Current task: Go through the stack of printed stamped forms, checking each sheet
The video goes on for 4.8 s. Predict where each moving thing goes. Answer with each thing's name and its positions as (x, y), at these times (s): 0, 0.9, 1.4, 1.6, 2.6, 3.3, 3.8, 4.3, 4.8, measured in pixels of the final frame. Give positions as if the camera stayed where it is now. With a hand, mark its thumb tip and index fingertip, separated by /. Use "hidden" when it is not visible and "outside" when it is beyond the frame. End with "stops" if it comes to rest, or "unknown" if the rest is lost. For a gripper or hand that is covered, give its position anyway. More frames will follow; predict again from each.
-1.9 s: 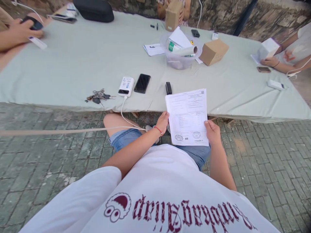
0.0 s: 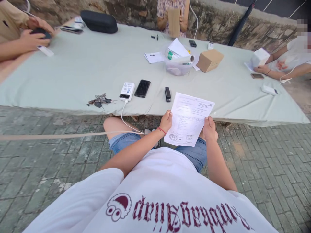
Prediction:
stack of printed stamped forms: (188, 120) (186, 128) (185, 126) (186, 126) (186, 128) (186, 130) (184, 129) (186, 128) (190, 126)
left hand: (172, 111)/(173, 116) (172, 117)/(172, 123) (171, 112)/(170, 118) (170, 112)/(170, 118) (176, 114)/(174, 121) (177, 115)/(173, 122) (176, 115)/(174, 122) (176, 117)/(174, 123) (173, 121)/(168, 128)
right hand: (206, 117)/(203, 119) (204, 123)/(202, 126) (204, 122)/(202, 125) (205, 121)/(202, 125) (190, 103)/(188, 101) (192, 104)/(192, 108) (188, 103)/(186, 106) (193, 98)/(194, 104) (204, 95)/(206, 99)

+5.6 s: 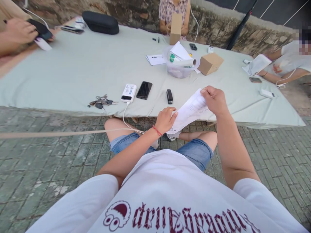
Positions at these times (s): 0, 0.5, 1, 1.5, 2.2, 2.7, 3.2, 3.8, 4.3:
stack of printed stamped forms: (188, 113) (180, 123) (176, 119) (175, 122) (179, 118) (178, 117) (180, 119) (177, 121) (179, 121)
left hand: (178, 112)/(176, 113) (172, 110)/(171, 118) (165, 110)/(167, 116) unknown
right hand: (202, 91)/(202, 97) (193, 107)/(192, 110) (194, 107)/(195, 110) (188, 106)/(189, 108) (190, 104)/(192, 106) (188, 102)/(189, 103) (193, 101)/(193, 99) (177, 107)/(171, 99) (177, 110)/(171, 100)

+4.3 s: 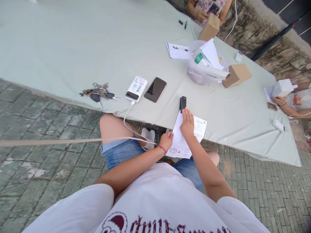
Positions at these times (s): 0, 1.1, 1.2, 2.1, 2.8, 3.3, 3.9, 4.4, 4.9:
stack of printed stamped forms: (185, 137) (182, 140) (182, 141) (183, 143) (187, 142) (188, 143) (180, 142) (179, 142) (197, 134)
left hand: (173, 133)/(175, 138) (173, 139)/(171, 141) (172, 138)/(168, 139) (168, 143)/(168, 143) unknown
right hand: (186, 122)/(183, 109) (195, 153)/(194, 147) (191, 151)/(189, 147) (192, 150)/(192, 146) (199, 150)/(198, 145) (207, 153)/(206, 152) (194, 148)/(193, 147) (188, 141)/(185, 138) (204, 143)/(203, 135)

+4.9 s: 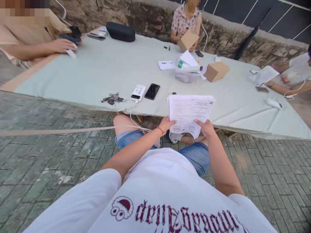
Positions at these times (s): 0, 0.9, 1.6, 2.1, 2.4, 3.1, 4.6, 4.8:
stack of printed stamped forms: (189, 115) (193, 101) (187, 122) (190, 125) (189, 126) (177, 123) (181, 129) (182, 129)
left hand: (179, 122)/(177, 117) (182, 109)/(181, 107) (178, 127)/(179, 126) (178, 131)/(181, 131) (178, 131)/(181, 131) (171, 127)/(171, 127) (172, 127)/(174, 131) (173, 127)/(175, 131)
right hand: (195, 120)/(195, 117) (196, 111)/(197, 105) (195, 124)/(194, 122) (197, 129)/(196, 127) (199, 131)/(196, 129) (193, 135)/(192, 137) (195, 126)/(192, 127) (194, 124)/(191, 125)

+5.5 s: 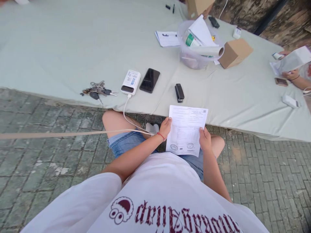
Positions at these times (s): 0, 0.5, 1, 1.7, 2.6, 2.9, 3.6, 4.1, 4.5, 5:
stack of printed stamped forms: (186, 130) (185, 132) (184, 132) (186, 129) (190, 123) (190, 121) (188, 120) (193, 120) stops
left hand: (172, 117)/(175, 119) (172, 120)/(175, 121) (168, 121)/(169, 125) (172, 117)/(172, 122) (175, 113)/(177, 116) (175, 112)/(176, 116) (172, 113)/(175, 116) (178, 113)/(181, 115) stops
right hand: (200, 128)/(197, 125) (198, 129)/(194, 128) (199, 130)/(196, 132) (200, 126)/(197, 128) (204, 120)/(203, 121) (204, 119)/(203, 120) (202, 115)/(201, 116) (209, 116)/(207, 116) (191, 106)/(186, 97) (183, 109)/(181, 96)

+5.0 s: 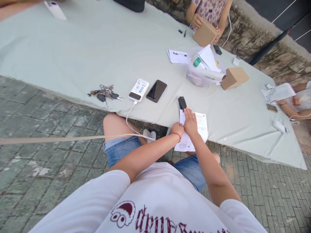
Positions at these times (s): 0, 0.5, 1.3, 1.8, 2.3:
right hand: (184, 121)/(184, 109) (186, 123)/(183, 109) (187, 123)/(183, 110) (191, 118)/(185, 110) (209, 152)/(210, 148)

